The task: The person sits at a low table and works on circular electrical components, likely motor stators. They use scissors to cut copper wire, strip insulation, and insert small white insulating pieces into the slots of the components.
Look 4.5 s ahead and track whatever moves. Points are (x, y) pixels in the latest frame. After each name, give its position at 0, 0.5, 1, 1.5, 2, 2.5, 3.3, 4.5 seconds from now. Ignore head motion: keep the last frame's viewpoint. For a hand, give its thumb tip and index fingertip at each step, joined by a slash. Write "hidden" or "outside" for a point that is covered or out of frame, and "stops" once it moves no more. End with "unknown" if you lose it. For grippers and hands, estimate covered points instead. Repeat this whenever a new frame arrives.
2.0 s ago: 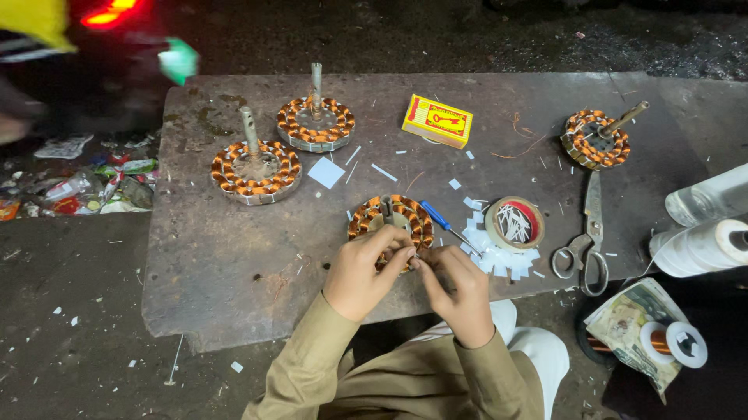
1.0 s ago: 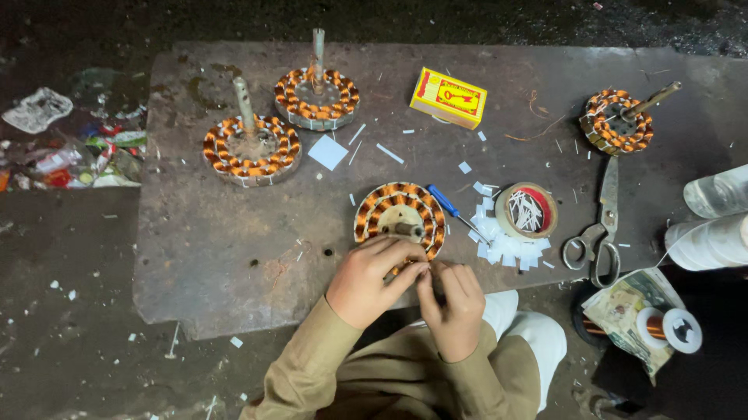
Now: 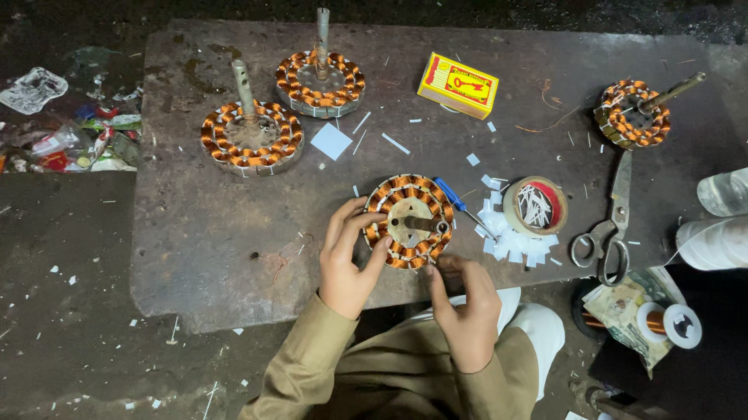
copper-wound fan stator with shaft: (409, 222) (408, 222) (407, 221) (406, 207) (404, 195) (405, 198) (407, 187) (417, 217)
left hand: (384, 239)/(378, 216) (385, 239)/(379, 217) (385, 237)/(377, 217) (381, 220)/(374, 201) (384, 211)/(375, 194) (385, 209)/(376, 194) (390, 204)/(380, 189) (396, 234)/(386, 221)
right hand: (433, 270)/(444, 263) (432, 268)/(437, 263) (434, 270)/(439, 263) (435, 268)/(427, 242) (429, 239)/(425, 224) (427, 236)/(427, 223) (428, 213)/(436, 210) (441, 246)/(461, 239)

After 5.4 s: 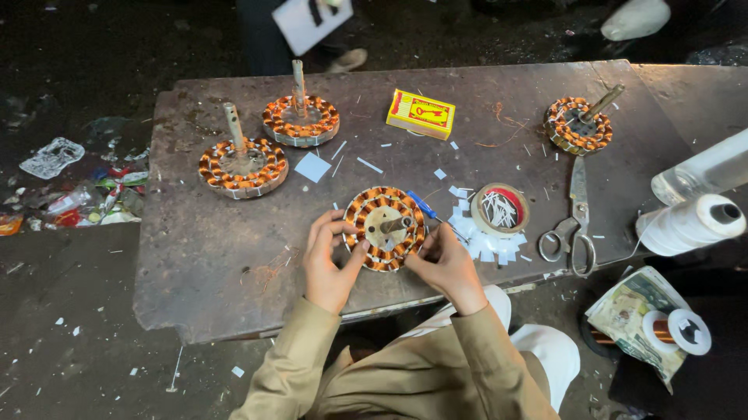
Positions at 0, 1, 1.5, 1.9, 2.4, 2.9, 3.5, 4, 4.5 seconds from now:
copper-wound fan stator with shaft: (383, 228) (374, 223) (383, 217) (379, 216) (382, 213) (377, 211) (378, 212) stops
left hand: (364, 244)/(352, 230) (359, 267)/(346, 248) (371, 239)/(379, 227) (361, 237)/(368, 227) (372, 234)/(377, 224) (379, 236)/(384, 227) (384, 239)/(387, 233) (384, 240)/(387, 234) (383, 246)/(390, 237)
right hand: (409, 257)/(429, 247) (401, 228)/(414, 209) (402, 215)/(409, 203) (375, 243)/(411, 202) (378, 234)/(417, 202) (386, 232)/(424, 196) (390, 236)/(423, 199) (390, 240)/(425, 201) (400, 250)/(429, 206)

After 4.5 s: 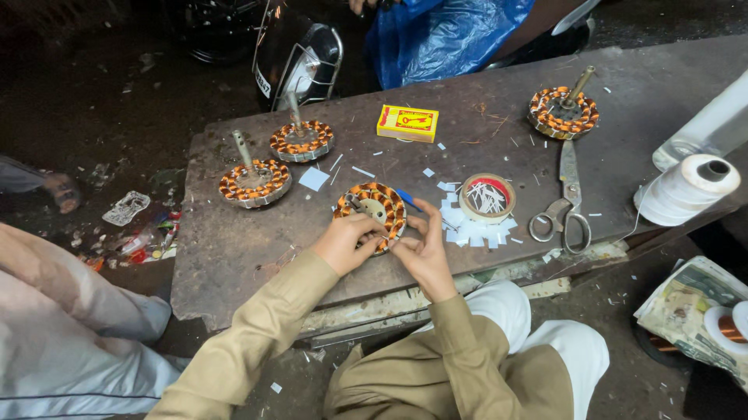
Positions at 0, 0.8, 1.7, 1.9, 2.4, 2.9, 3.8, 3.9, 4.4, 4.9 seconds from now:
left hand: (378, 241)/(384, 232) (363, 235)/(365, 226) (435, 283)/(436, 263) (478, 274)/(470, 238) (470, 281)/(470, 252) (467, 276)/(469, 252) (442, 272)/(448, 257) (441, 275)/(447, 258) (443, 278)/(449, 266) (447, 276)/(450, 268)
right hand: (393, 243)/(417, 200) (387, 243)/(409, 204) (510, 246)/(509, 238) (512, 255)/(510, 240) (508, 262)/(511, 243) (515, 275)/(508, 261) (458, 280)/(463, 263) (458, 283)/(461, 265) (457, 284)/(457, 273) (460, 282)/(459, 272)

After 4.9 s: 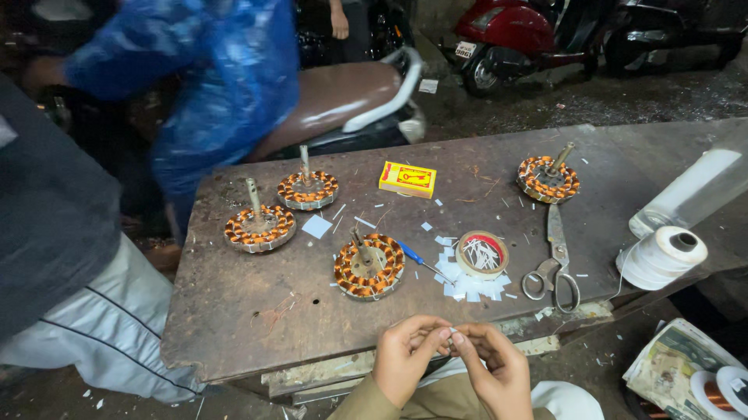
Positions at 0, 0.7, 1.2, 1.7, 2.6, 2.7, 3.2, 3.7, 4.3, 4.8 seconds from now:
small white insulating paper piece: (452, 331) (449, 332) (428, 332) hidden hidden hidden hidden hidden hidden hidden
left hand: (445, 334)/(447, 326) (443, 336)/(442, 335) (417, 328)/(423, 338) (380, 292)/(375, 284) (367, 270)/(367, 269) (367, 266)/(367, 265) (369, 263)/(365, 260) (378, 292)/(373, 281) stops
right hand: (457, 341)/(455, 331) (452, 340)/(450, 335) (446, 338)/(439, 328) (396, 261)/(398, 255) (382, 280)/(379, 270) (379, 275)/(374, 261) (367, 272)/(370, 259) (385, 288)/(383, 281) stops

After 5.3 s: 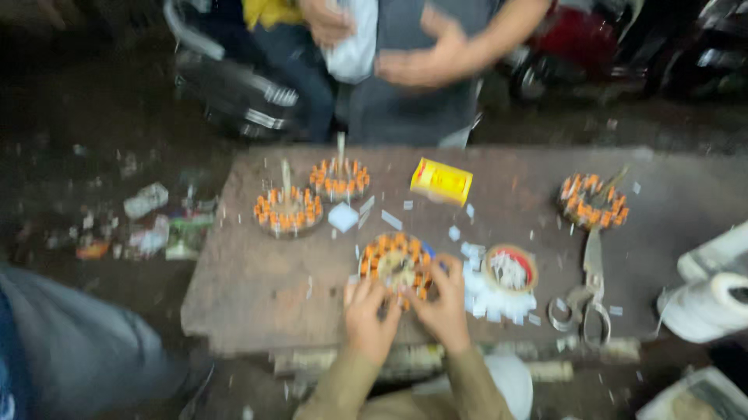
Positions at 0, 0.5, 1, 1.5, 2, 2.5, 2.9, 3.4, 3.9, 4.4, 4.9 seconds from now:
small white insulating paper piece: hidden hidden (386, 304) hidden hidden hidden hidden hidden (388, 283) (384, 289) (381, 293)
left hand: (396, 300)/(389, 297) (391, 309)/(385, 307) (388, 312)/(382, 308) (391, 305)/(384, 304) (388, 300)/(383, 297) (390, 300)/(385, 298) (382, 282)/(379, 278) (389, 279)/(382, 270) (385, 284)/(382, 276) (379, 287)/(368, 284) (376, 289)/(356, 287)
right hand: (403, 288)/(419, 270) (402, 297)/(411, 281) (398, 300)/(408, 284) (393, 297)/(409, 278) (393, 298)/(408, 281) (393, 296)/(405, 278) (390, 285)/(400, 269) (391, 284)/(401, 269) (389, 288)/(399, 274) (389, 291)/(399, 279) (390, 295)/(401, 283)

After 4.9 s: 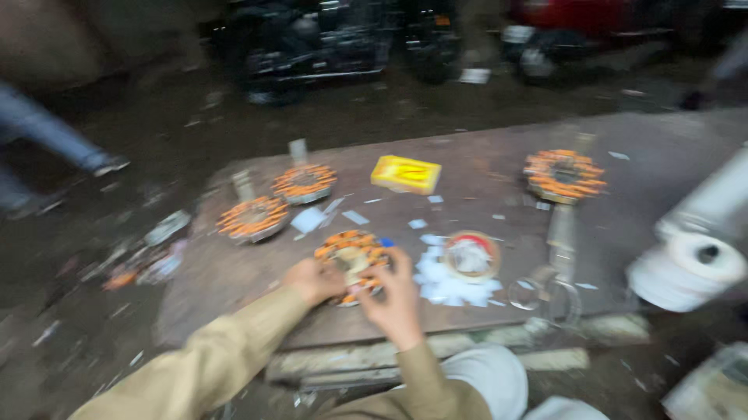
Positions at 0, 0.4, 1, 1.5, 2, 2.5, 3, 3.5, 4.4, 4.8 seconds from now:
small white insulating paper piece: (353, 289) (351, 293) (354, 294) hidden hidden hidden hidden (342, 272) hidden hidden
left hand: (351, 286)/(334, 286) (340, 298)/(333, 292) (340, 296)/(339, 281) (354, 288)/(344, 286) (339, 312)/(329, 295) (345, 296)/(328, 280) (352, 261)/(350, 253) (347, 271)/(346, 258) (341, 275)/(344, 264) (344, 296)/(344, 273)
right hand: (354, 290)/(365, 277) (356, 296)/(365, 284) (356, 298)/(367, 283) (362, 291)/(370, 275) (372, 284)/(376, 269) (369, 284)/(371, 265) (364, 285)/(372, 264) (360, 288)/(369, 266) (360, 288)/(369, 266) (416, 269)/(418, 259)

